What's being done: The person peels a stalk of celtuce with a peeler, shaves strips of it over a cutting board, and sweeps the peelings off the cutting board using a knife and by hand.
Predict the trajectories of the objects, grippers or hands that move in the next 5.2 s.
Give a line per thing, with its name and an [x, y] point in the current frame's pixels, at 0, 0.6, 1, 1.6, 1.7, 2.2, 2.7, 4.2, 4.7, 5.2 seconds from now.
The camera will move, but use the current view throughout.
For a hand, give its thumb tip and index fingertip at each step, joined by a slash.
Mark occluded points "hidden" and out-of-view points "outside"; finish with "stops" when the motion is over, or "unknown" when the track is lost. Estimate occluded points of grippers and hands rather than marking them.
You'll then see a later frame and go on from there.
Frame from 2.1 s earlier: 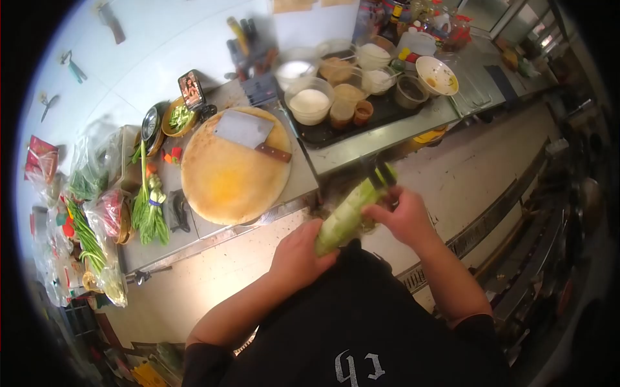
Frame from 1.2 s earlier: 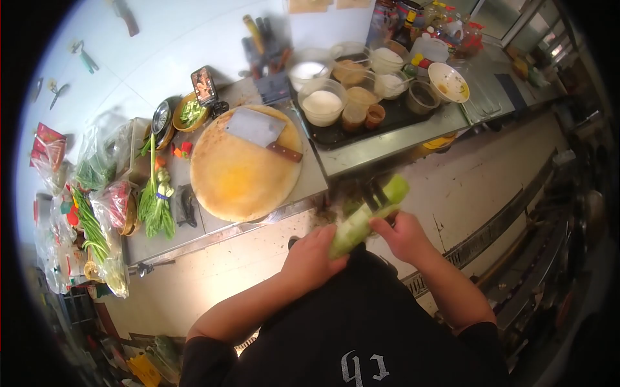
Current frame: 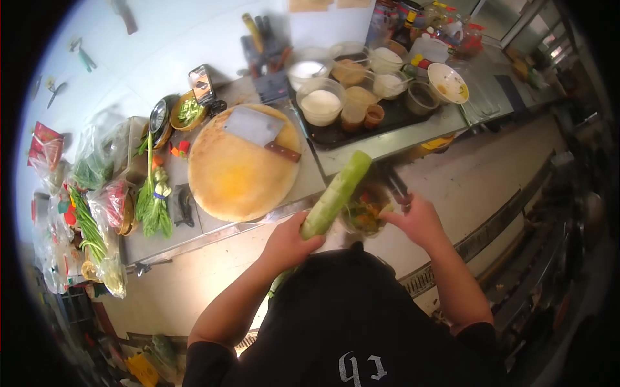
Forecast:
green celtuce stalk: [329, 203] [349, 217] [355, 220] [352, 219] [349, 217] [318, 202] [338, 208] [337, 198] [340, 206] [353, 217]
metal vegetable peeler: [398, 189] [382, 185] [376, 197] [375, 196] [372, 196] [394, 194] [392, 189] [349, 220] [400, 186] [379, 190]
left hand: [324, 240]/[310, 221] [337, 251]/[321, 224] [339, 257]/[326, 236] [338, 256]/[319, 239] [336, 252]/[317, 237] [319, 238]/[302, 221] [327, 249]/[313, 226] [332, 236]/[312, 222] [332, 244]/[312, 222] [341, 252]/[325, 231]
right hand: [384, 213]/[400, 203] [363, 213]/[379, 208] [367, 214]/[372, 218] [368, 216]/[366, 230] [367, 215]/[365, 230] [384, 213]/[389, 213] [385, 206]/[391, 208] [353, 240]/[358, 239] [379, 213]/[397, 204] [363, 222]/[378, 214]

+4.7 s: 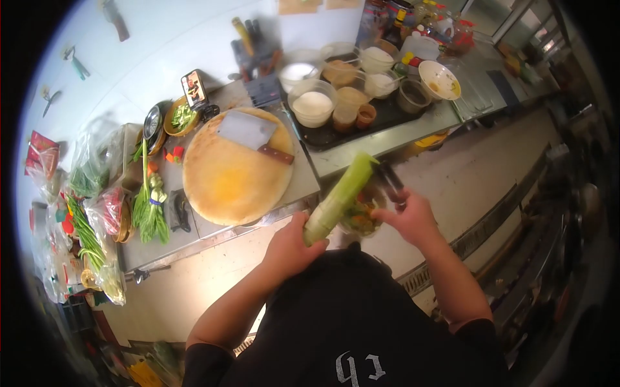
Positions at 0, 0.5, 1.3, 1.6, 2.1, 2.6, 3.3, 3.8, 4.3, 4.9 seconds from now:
green celtuce stalk: [333, 206] [347, 217] [350, 219] [349, 218] [328, 198] [346, 205] [349, 215] [352, 214] [340, 201] [356, 211]
metal vegetable peeler: [392, 184] [372, 188] [359, 202] [360, 203] [387, 200] [386, 179] [360, 199] [360, 202] [396, 194] [372, 193]
left hand: [327, 244]/[307, 223] [336, 252]/[319, 231] [338, 255]/[321, 237] [339, 250]/[319, 231] [319, 234]/[301, 219] [335, 245]/[317, 224] [338, 252]/[321, 231] [339, 248]/[324, 226] [329, 241]/[311, 221] [341, 249]/[327, 221]
right hand: [373, 212]/[390, 202] [356, 221]/[372, 213] [356, 224]/[362, 227] [359, 220]/[360, 225] [378, 216]/[391, 220] [367, 215]/[386, 199] [358, 217]/[365, 219] [363, 215]/[363, 230] [389, 211]/[401, 210] [355, 225]/[368, 212]

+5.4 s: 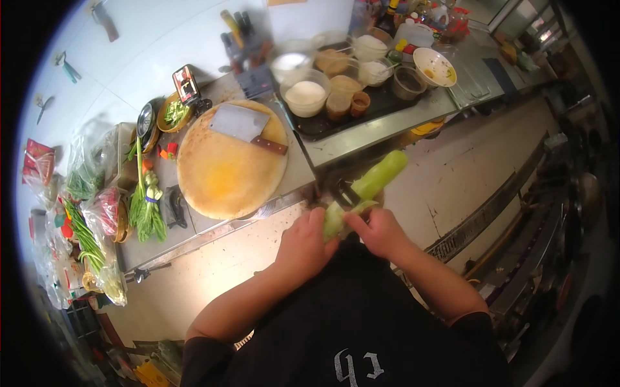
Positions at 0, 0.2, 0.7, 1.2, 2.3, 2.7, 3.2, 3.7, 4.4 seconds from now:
green celtuce stalk: [355, 197] [354, 198] [326, 183] [351, 195] [353, 201] [354, 200] [336, 184] [351, 193] [351, 195]
metal vegetable peeler: [347, 197] [350, 195] [363, 198] [389, 164] [368, 181] [369, 189] [396, 178] [367, 178] [351, 190]
left hand: [337, 241]/[322, 212] [336, 242]/[320, 212] [315, 225]/[298, 215] [331, 233]/[313, 210] [330, 238]/[318, 214] [332, 233]/[319, 210] [322, 225]/[307, 208] [336, 238]/[315, 210] [335, 238]/[318, 214]
right hand: [345, 218]/[352, 223] [349, 212]/[355, 222] [353, 217]/[359, 218] [365, 201]/[386, 185] [366, 200]/[364, 210] [364, 209]/[362, 214] [379, 204]/[397, 197] [352, 217]/[364, 202] [348, 208]/[353, 214]

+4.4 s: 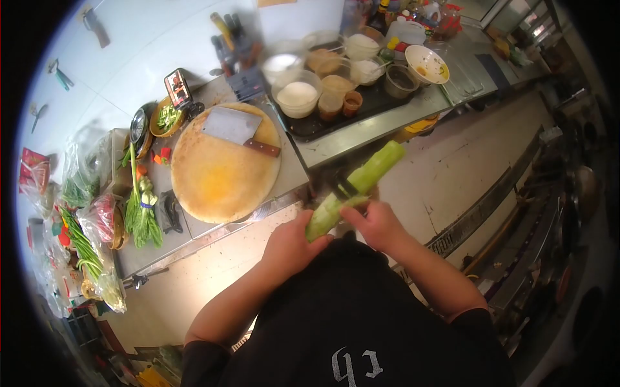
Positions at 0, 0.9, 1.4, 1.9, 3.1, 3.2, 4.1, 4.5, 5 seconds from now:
green celtuce stalk: [345, 196] [326, 186] [336, 200] [336, 201] [343, 198] [343, 198] [342, 204] [342, 198] [322, 185]
metal vegetable peeler: [345, 191] [385, 175] [373, 167] [370, 169] [378, 163] [378, 164] [356, 184] [339, 198] [389, 166]
left hand: [330, 240]/[312, 216] [308, 227]/[292, 205] [317, 236]/[308, 210] [316, 238]/[308, 214] [317, 236]/[308, 211] [318, 237]/[309, 211] [318, 241]/[312, 216] [317, 239]/[309, 215] [304, 223]/[291, 204]
right hand: [342, 210]/[347, 215] [364, 208]/[382, 196] [353, 194]/[366, 193] [355, 191]/[364, 197] [361, 192]/[374, 191] [362, 191]/[373, 193] [349, 208]/[353, 209] [342, 215]/[342, 215] [383, 184]/[397, 183]

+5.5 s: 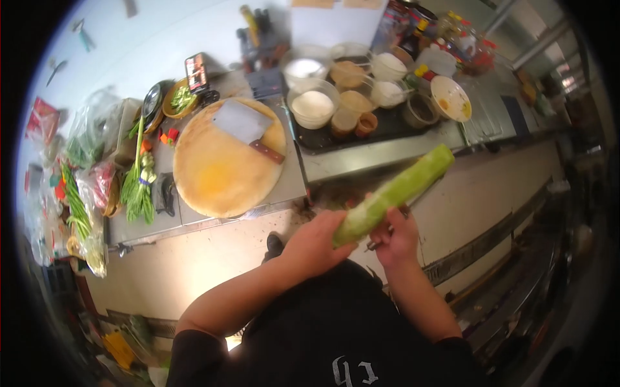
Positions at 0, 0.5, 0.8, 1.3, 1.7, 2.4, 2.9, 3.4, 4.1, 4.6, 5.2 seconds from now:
green celtuce stalk: [383, 202] [428, 185] [403, 190] [376, 171] [382, 168] [339, 245] [306, 268] [232, 258] [199, 243] [191, 231] [173, 225]
metal vegetable peeler: [389, 224] [424, 207] [411, 210] [384, 190] [380, 188] [394, 249] [319, 271] [266, 268] [174, 274] [194, 205] [220, 163]
left hand: [354, 248]/[345, 216] [229, 158]/[227, 140] [187, 100]/[187, 97] [188, 74]/[181, 69] [231, 148]/[228, 125] [334, 218]/[351, 228] [300, 243]/[321, 250] [215, 232]/[239, 250] [188, 221]/[205, 227] [182, 212]/[194, 220] [165, 208]/[182, 212]
right hand: [388, 208]/[381, 195] [429, 191]/[440, 176] [397, 191]/[419, 184] [368, 173]/[395, 164] [363, 178]/[387, 161] [387, 263]/[388, 240] [347, 295]/[336, 270] [295, 291]/[284, 270] [197, 278]/[183, 266] [207, 204]/[203, 200] [232, 168]/[234, 165]

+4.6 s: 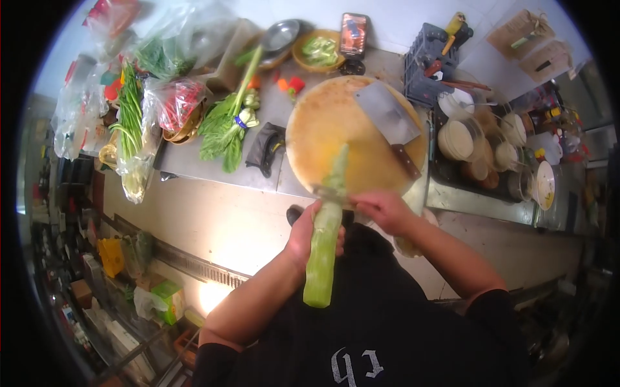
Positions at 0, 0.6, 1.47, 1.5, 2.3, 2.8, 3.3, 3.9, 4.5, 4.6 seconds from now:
green celtuce stalk: [327, 228] [300, 210] [297, 205] [296, 205] [299, 205] [292, 199] stops
metal vegetable peeler: [337, 197] [350, 147] [317, 170] [322, 168] [325, 140] [346, 153] [339, 173] [288, 198] [331, 172] [294, 197]
left hand: [319, 201]/[338, 219] [294, 185]/[319, 200] [295, 179]/[311, 200] [296, 179]/[309, 201] [295, 174]/[311, 194] [286, 173]/[304, 193] [289, 178]/[304, 198] stops
right hand: [358, 206]/[350, 197] [364, 160]/[364, 155] [334, 187]/[329, 177] [337, 184]/[333, 175] [323, 160]/[333, 155] [354, 164]/[357, 153] [350, 186]/[349, 175] [316, 218]/[308, 199] [342, 188]/[336, 178] [317, 212]/[308, 196]

